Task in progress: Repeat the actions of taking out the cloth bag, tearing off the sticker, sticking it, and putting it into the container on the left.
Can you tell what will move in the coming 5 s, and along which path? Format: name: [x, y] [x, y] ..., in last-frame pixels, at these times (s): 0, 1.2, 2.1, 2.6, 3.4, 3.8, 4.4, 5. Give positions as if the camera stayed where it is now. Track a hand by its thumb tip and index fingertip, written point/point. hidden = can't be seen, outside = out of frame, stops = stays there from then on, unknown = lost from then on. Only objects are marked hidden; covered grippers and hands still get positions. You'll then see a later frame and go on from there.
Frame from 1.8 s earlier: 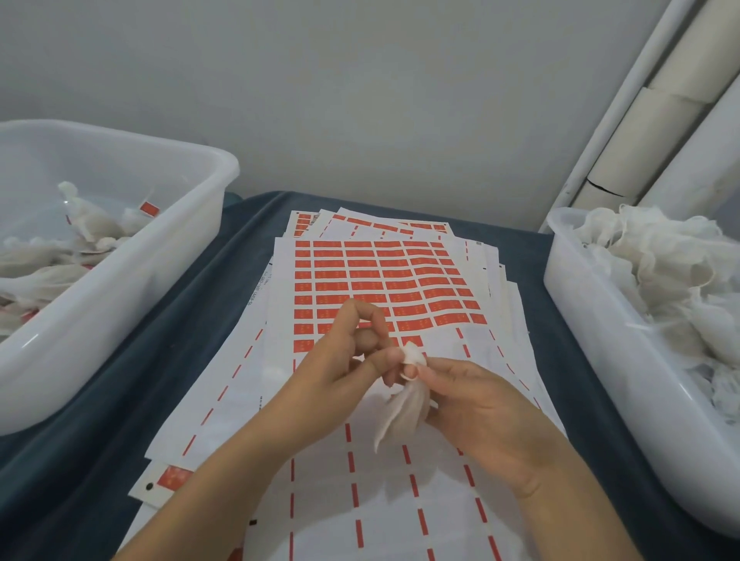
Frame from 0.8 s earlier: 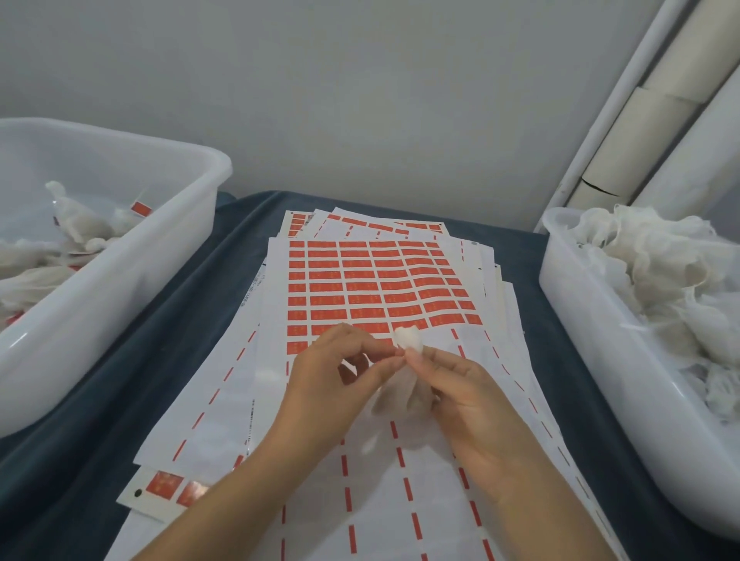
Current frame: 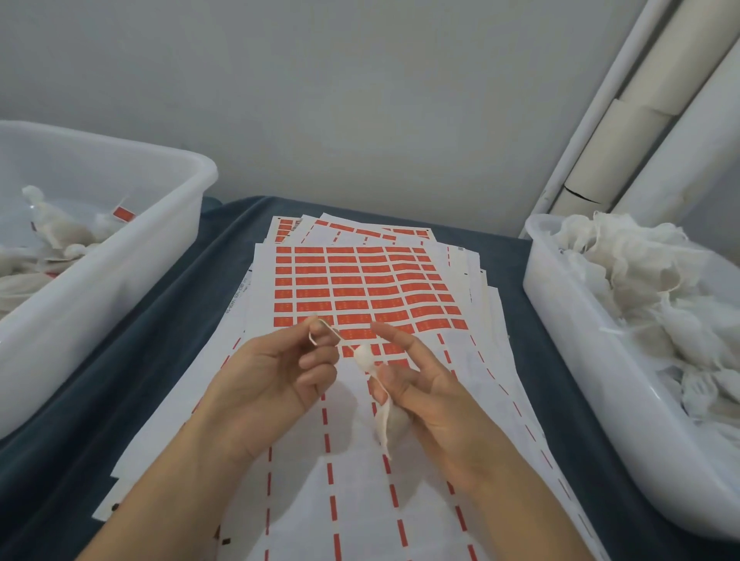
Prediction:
small white cloth bag: [385, 403] [380, 417] [271, 430] hidden hidden hidden [236, 425] [290, 434]
sheet of red stickers: [372, 364] [372, 364] [411, 366] [416, 368] [415, 369] [414, 370] [392, 362] [395, 365]
red two-panel sticker: [311, 346] [311, 346] [311, 346] [365, 339] [365, 343] [369, 343] [430, 320] [365, 326]
left hand: [321, 324]/[327, 321] [430, 412]/[423, 350] [349, 350]/[352, 354] [358, 361]/[366, 357] [359, 366]/[360, 376] [356, 363]/[362, 371] [300, 324]/[304, 325] [344, 315]/[377, 317]
right hand: [373, 364]/[365, 324] [388, 357]/[370, 346] [344, 371]/[345, 324] [367, 362]/[367, 335] [373, 359]/[364, 333] [366, 364]/[363, 338] [446, 313]/[432, 316] [340, 392]/[342, 334]

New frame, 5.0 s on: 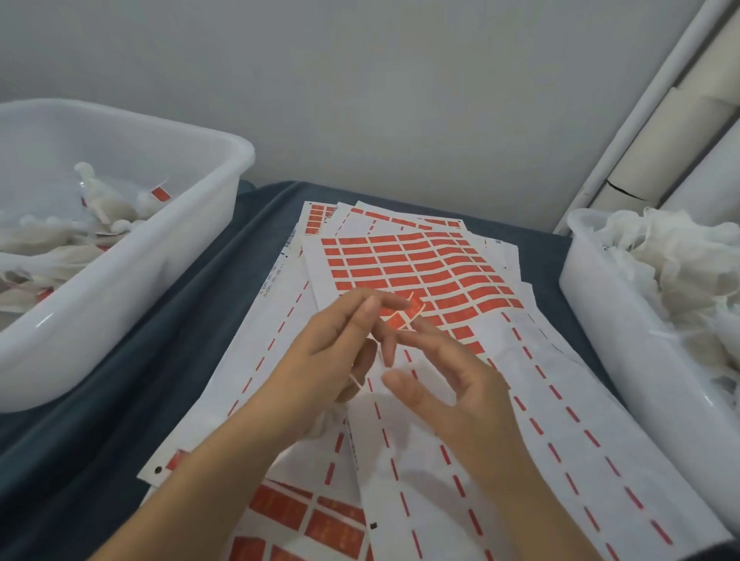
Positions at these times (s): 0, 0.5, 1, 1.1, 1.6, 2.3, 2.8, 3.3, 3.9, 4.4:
small white cloth bag: [327, 414] [324, 409] [329, 390] [337, 343] [357, 359] [344, 401] [340, 408] [359, 356] [364, 390] [369, 424]
red two-panel sticker: [405, 312] [433, 304] [446, 339] [428, 353] [423, 362] [427, 346] [423, 345] [428, 338] [435, 347] [428, 331]
left hand: [384, 300]/[417, 304] [403, 320]/[410, 316] [400, 318]/[403, 333] [398, 325]/[403, 330] [420, 361]/[426, 366] [422, 342]/[431, 354] [414, 339]/[428, 339] [426, 338]/[425, 332] [438, 355]/[437, 318] [419, 334]/[436, 334]
right hand: [380, 377]/[381, 320] [424, 349]/[412, 327] [456, 338]/[456, 298] [443, 355]/[430, 320] [432, 354]/[416, 333] [450, 333]/[433, 315] [440, 343]/[424, 321] [448, 338]/[436, 336] [438, 346]/[442, 333] [442, 348]/[429, 323]

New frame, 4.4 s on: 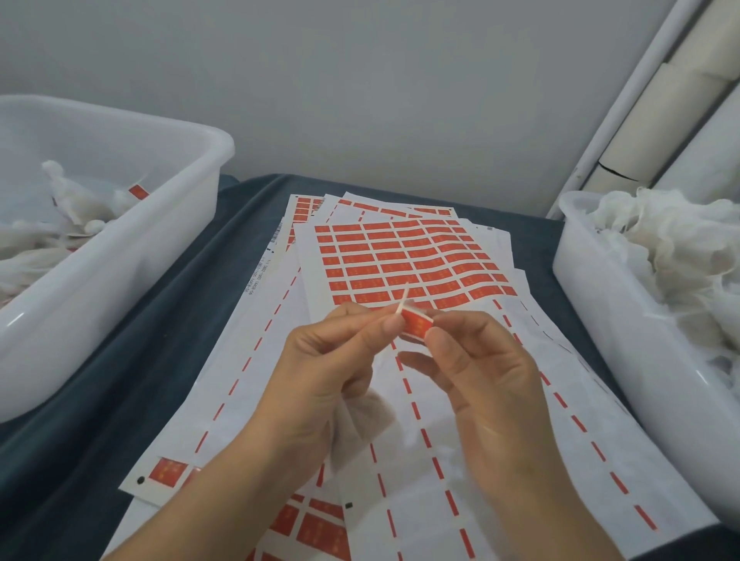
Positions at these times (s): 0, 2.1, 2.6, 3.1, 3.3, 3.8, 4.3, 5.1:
small white cloth bag: [358, 422] [56, 203] stops
small white cloth bag: hidden hidden [697, 347] [738, 280] [440, 371] [410, 396] [402, 420] [433, 391]
sheet of red stickers: [424, 344] [424, 344] [427, 348] [389, 348] stops
right hand: [430, 341]/[417, 315] [674, 348]/[685, 307] [683, 320]/[665, 322] [726, 205]/[711, 203] [454, 301]/[449, 297] [415, 343]/[416, 333] [443, 340]/[431, 323] [512, 324]/[496, 306]

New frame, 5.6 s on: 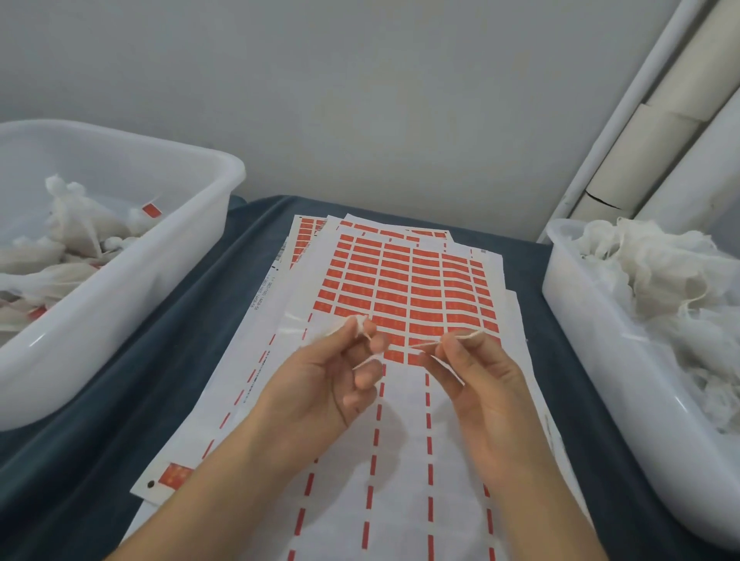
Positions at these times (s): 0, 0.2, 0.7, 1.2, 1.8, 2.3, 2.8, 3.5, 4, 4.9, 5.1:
small white cloth bag: [406, 377] [399, 369] [402, 400] [433, 415] [435, 407] [436, 418] [424, 398] [425, 412] [398, 408] hidden hidden
left hand: [367, 322]/[385, 330] [411, 350]/[407, 399] [437, 413]/[420, 430] [427, 393]/[427, 387] [412, 372]/[404, 350] [402, 352]/[405, 348] [416, 371]/[402, 377] [378, 332]/[382, 364] [344, 299]/[362, 307] [448, 417]/[420, 353] [449, 416]/[422, 353]
right hand: [451, 341]/[436, 333] [433, 346]/[423, 334] [411, 362]/[404, 359] [418, 362]/[400, 357] [419, 377]/[408, 360] [405, 373]/[404, 318] [416, 365]/[417, 316] [399, 386]/[431, 301] [411, 363]/[410, 328] [460, 366]/[505, 327] [444, 363]/[493, 323]

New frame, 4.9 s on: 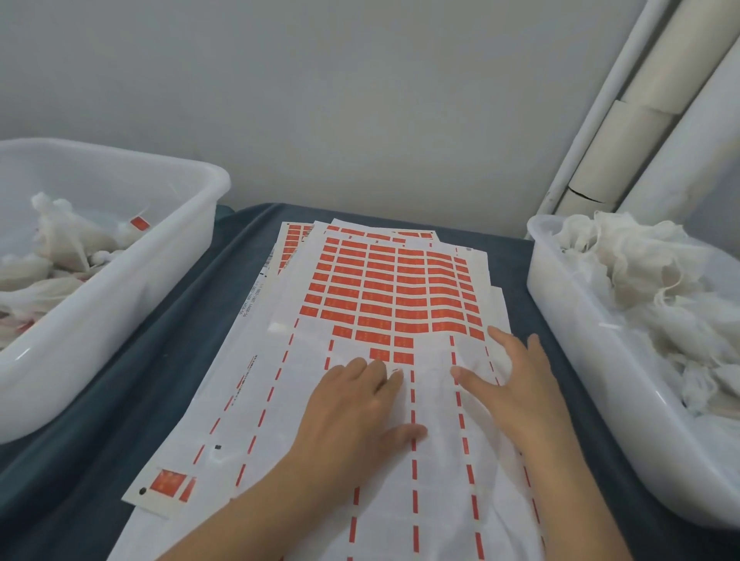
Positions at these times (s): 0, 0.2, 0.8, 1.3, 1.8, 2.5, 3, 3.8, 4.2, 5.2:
sheet of red stickers: [376, 364] [377, 364] [389, 353] [381, 365] [384, 364] [383, 364] [386, 349] [371, 357] stops
red two-panel sticker: [404, 350] [404, 350] [404, 350] [404, 350] [408, 343] [406, 342] [377, 311] [452, 267] [454, 272] [414, 357]
left hand: [434, 413]/[406, 351] [434, 411]/[408, 351] [421, 334]/[413, 302] [412, 362]/[410, 333] [409, 360]/[412, 335] [408, 353]/[408, 339] [376, 310]/[373, 305] [447, 388]/[434, 370] [426, 357]/[415, 349] [417, 354]/[420, 365]
right hand: [444, 362]/[489, 322] [429, 360]/[477, 319] [427, 369]/[430, 344] [428, 359]/[427, 333] [429, 357]/[430, 333] [431, 358]/[430, 336] [441, 366]/[492, 312] [433, 332]/[465, 276] [432, 344]/[465, 288] [423, 356]/[424, 348]

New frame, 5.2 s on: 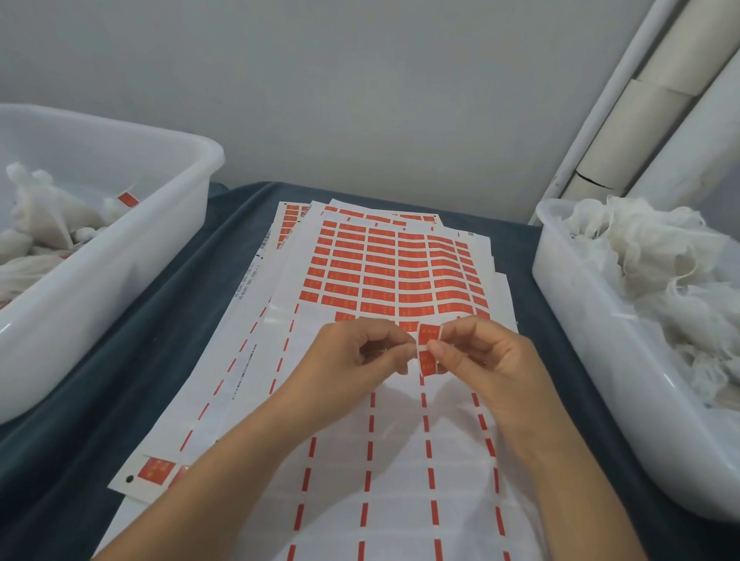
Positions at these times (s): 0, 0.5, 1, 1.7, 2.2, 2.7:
small white cloth bag: hidden [350, 388] hidden hidden [359, 406] [370, 414]
red two-panel sticker: [429, 348] [409, 327] [425, 336] [423, 334] [409, 320] [423, 333]
left hand: [423, 342]/[427, 354] [413, 321]/[411, 335] [426, 338]/[429, 337] [418, 344]/[415, 321] [404, 315]/[414, 312] [412, 326]/[428, 318]
right hand: [430, 344]/[430, 336] [455, 310]/[474, 277] [442, 332]/[433, 329] [452, 328]/[451, 324] [458, 326]/[449, 320] [432, 341]/[428, 324]

